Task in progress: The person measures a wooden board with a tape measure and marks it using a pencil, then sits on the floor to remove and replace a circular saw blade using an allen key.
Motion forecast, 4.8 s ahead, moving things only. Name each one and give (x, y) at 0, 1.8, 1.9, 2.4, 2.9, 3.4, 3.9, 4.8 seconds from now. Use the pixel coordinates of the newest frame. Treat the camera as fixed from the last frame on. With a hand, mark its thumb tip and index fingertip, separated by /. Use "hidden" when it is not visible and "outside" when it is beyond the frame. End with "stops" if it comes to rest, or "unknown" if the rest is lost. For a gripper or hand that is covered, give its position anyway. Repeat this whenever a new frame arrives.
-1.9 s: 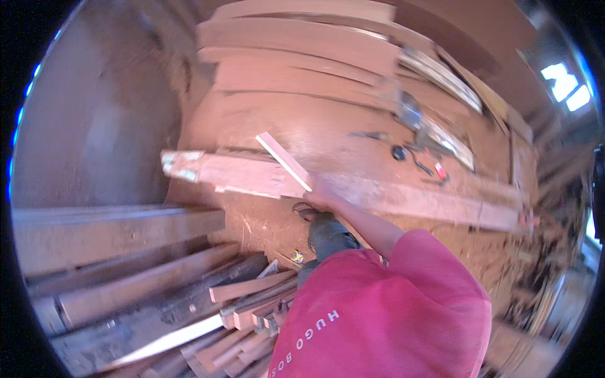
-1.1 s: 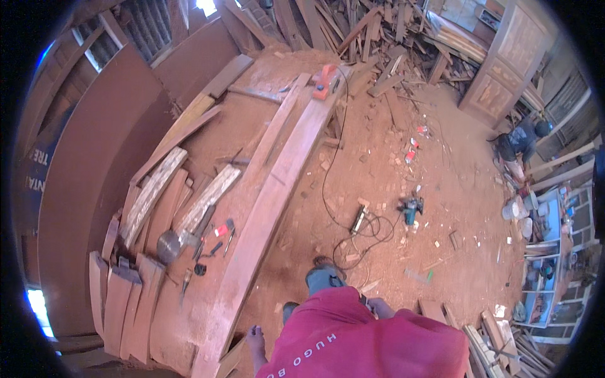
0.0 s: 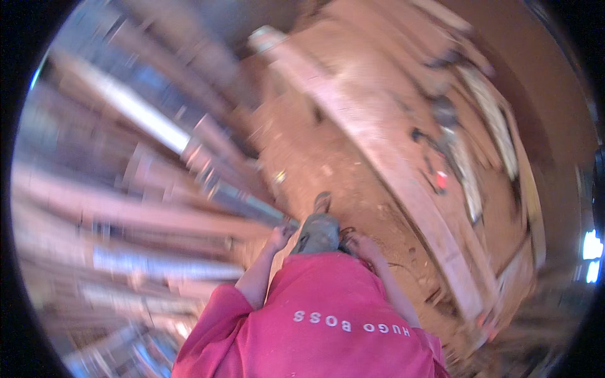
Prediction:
wide reddish board with green-stained edge: (248, 203) (245, 215) (244, 217) (241, 207) (247, 241) (262, 256) (256, 273) (249, 265)
reddish board with dark weathered face: hidden (229, 198) (229, 198) (229, 198) (229, 202) (232, 215) (258, 246) (258, 242)
left hand: (289, 230)/(287, 231) (243, 227)/(234, 213) (240, 226)/(230, 213) (234, 207)/(221, 200) (262, 266)/(247, 257) (282, 288)/(269, 278) (270, 276)/(259, 273) (257, 262)/(242, 256)
right hand: (349, 243)/(349, 237) (366, 210)/(368, 204) (379, 218)/(380, 213) (361, 211)/(363, 206) (213, 181)/(209, 178) (217, 209)/(211, 203) (253, 264)/(246, 259) (254, 257)/(246, 252)

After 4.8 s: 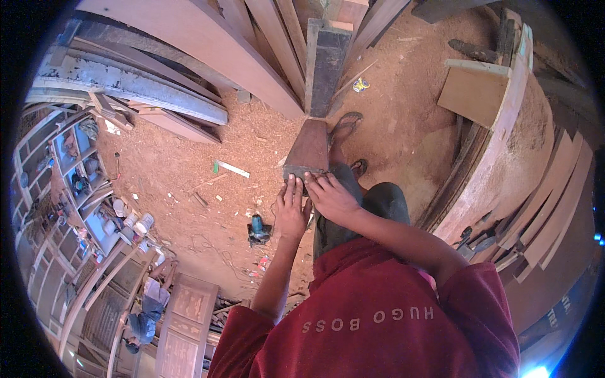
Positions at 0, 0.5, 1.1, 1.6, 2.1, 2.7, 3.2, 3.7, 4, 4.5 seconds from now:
wide reddish board with green-stained edge: (296, 193) (306, 198) (298, 216) (287, 208) (286, 207) (286, 207) (289, 211) (291, 212) (292, 211) (293, 207)
reddish board with dark weathered face: (308, 149) (309, 156) (303, 164) (284, 185) (282, 185) (278, 193) (278, 197) (279, 197) (279, 197) (280, 192)
reddish board with dark knot hole: (325, 71) (325, 71) (322, 77) (310, 136) (310, 140) (307, 148) stops
left hand: (309, 199)/(299, 179) (308, 207)/(297, 190) (300, 223)/(289, 207) (298, 217)/(286, 198) (299, 216)/(286, 198) (298, 216)/(282, 195) (298, 220)/(295, 188) (298, 218)/(296, 188) stops
right hand: (318, 200)/(311, 182) (321, 117)/(320, 98) (338, 76)/(338, 56) (307, 190)/(310, 169) (307, 195)/(308, 186) (308, 208)/(307, 196) (309, 200)/(302, 188) (314, 203)/(302, 193) (315, 202)/(302, 191) (315, 198)/(305, 188)

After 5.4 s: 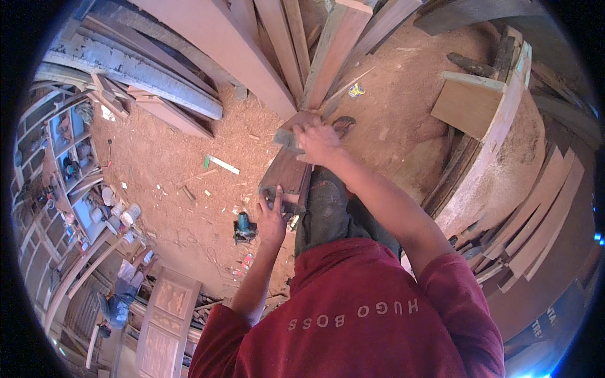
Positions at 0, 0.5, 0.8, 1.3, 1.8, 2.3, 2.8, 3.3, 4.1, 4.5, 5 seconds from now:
wide reddish board with green-stained edge: (285, 205) (286, 200) (291, 180) (310, 126) (311, 109) (317, 101) stops
reddish board with dark weathered face: (287, 174) (291, 161) (296, 148) (309, 109) (315, 92) (318, 68) stops
reddish board with dark knot hole: (296, 130) (327, 126) (378, 158) (419, 181) (409, 210) (388, 256) (414, 281) (439, 290) (459, 281) (451, 248) (438, 225)
left hand: (289, 218)/(279, 187) (289, 213)/(280, 182) (292, 193)/(287, 161) (309, 134)/(305, 96) (319, 92)/(315, 59) (380, 202)/(380, 212) (426, 230)/(427, 227) (462, 266)/(464, 256) (479, 235)/(471, 232) (465, 214)/(454, 206) (403, 211)/(395, 198)
right hand: (302, 153)/(300, 126) (344, 148)/(345, 124) (391, 196)/(398, 169) (413, 221)/(427, 201) (401, 247)/(414, 229) (393, 313)/(396, 304) (386, 343)/(402, 343) (389, 331)/(400, 335) (438, 328)/(439, 319) (427, 296)/(426, 287) (405, 269)/(404, 267)

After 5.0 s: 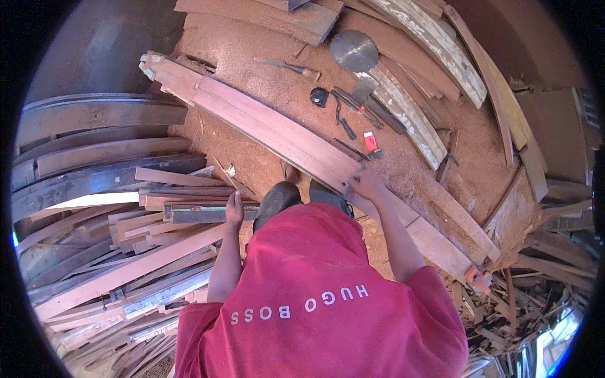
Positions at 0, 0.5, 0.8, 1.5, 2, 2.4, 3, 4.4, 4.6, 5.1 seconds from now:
black tape measure with yellow blade: (319, 96) (318, 89) (317, 83) (273, 198) (305, 196) (310, 202) (312, 214) (292, 199) (269, 201) (234, 197)
left hand: (238, 192)/(238, 193) (253, 224)/(252, 223) (254, 222)/(254, 220) (266, 184)/(278, 180) (308, 196)/(306, 183) (318, 201)/(315, 190) (315, 201)/(313, 202) (283, 186)/(289, 188) (259, 186)/(263, 185) (194, 196)/(198, 195)
right hand: (350, 176)/(355, 174) (315, 103)/(311, 91) (319, 87)/(321, 73) (275, 201)/(276, 181) (309, 192)/(310, 193) (324, 185)/(328, 184) (345, 155)/(348, 152) (288, 181)/(288, 179) (260, 188)/(262, 182) (243, 192)/(245, 186)

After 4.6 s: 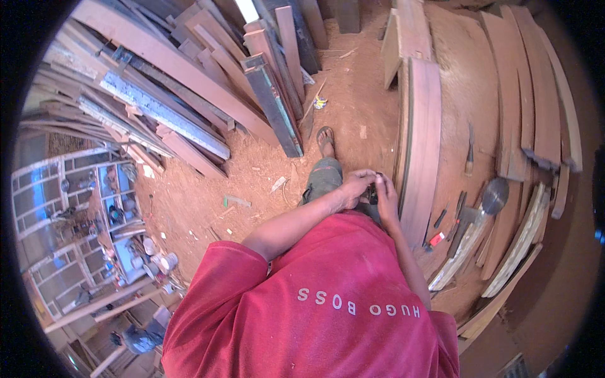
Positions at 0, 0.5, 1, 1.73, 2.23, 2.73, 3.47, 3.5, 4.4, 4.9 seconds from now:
wide reddish board with green-stained edge: (276, 112) (276, 112) (279, 108) (276, 140) (282, 172) (284, 174) (273, 169) (273, 168) (261, 99) (383, 140)
black tape measure with yellow blade: (372, 194) (355, 155) (388, 181) (379, 140) (367, 123) (375, 118) (416, 218) (414, 218) (369, 168) (417, 201)
left hand: (378, 176)/(379, 177) (312, 96)/(314, 99) (270, 67)/(246, 72) (265, 118)/(235, 116) (267, 173)/(238, 169) (257, 168)/(241, 175) (254, 163)/(241, 167) (256, 162)/(242, 165) (52, 180)/(51, 76) (206, 103)/(218, 84)
right hand: (379, 179)/(378, 174) (354, 156)/(357, 152) (383, 176)/(387, 175) (372, 140)/(376, 139) (361, 125)/(365, 123) (371, 116)/(372, 99) (414, 213)/(415, 215) (411, 213)/(413, 215) (396, 147)/(368, 143) (446, 186)/(434, 168)

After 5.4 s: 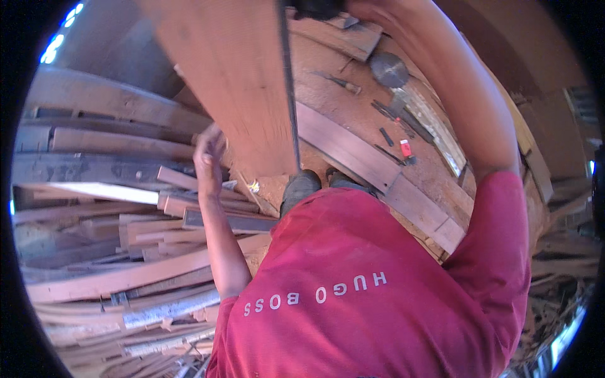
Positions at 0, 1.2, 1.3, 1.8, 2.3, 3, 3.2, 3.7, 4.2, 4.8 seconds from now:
wide reddish board with green-stained edge: (236, 71) (291, 99) (297, 96) (343, 87) (342, 75) (351, 69) (350, 74) (342, 88) (347, 91) (334, 103)
reddish board with dark knot hole: (340, 146) (340, 146) (340, 146) (340, 146) (299, 110) (290, 134) (264, 146) (210, 224) (203, 237) (218, 219)
black tape measure with yellow blade: (317, 8) (350, 177) (353, 177) (415, 178) (416, 149) (443, 140) (444, 145) (422, 181) (413, 192) (388, 210)
left hand: (206, 159)/(216, 131) (257, 81)/(277, 84) (265, 77)/(286, 81) (322, 96)/(331, 103) (319, 160)/(352, 136) (287, 184)/(293, 137) (272, 202)/(245, 166) (246, 222)/(218, 239) (225, 228)/(209, 251) (287, 131)/(295, 133)
right hand: outside (353, 146)/(355, 154) (359, 149)/(359, 157) (431, 148)/(429, 154) (433, 112)/(429, 124) (441, 101)/(440, 117) (443, 111)/(441, 123) (422, 149)/(421, 154) (413, 157)/(413, 165) (391, 183)/(391, 190)

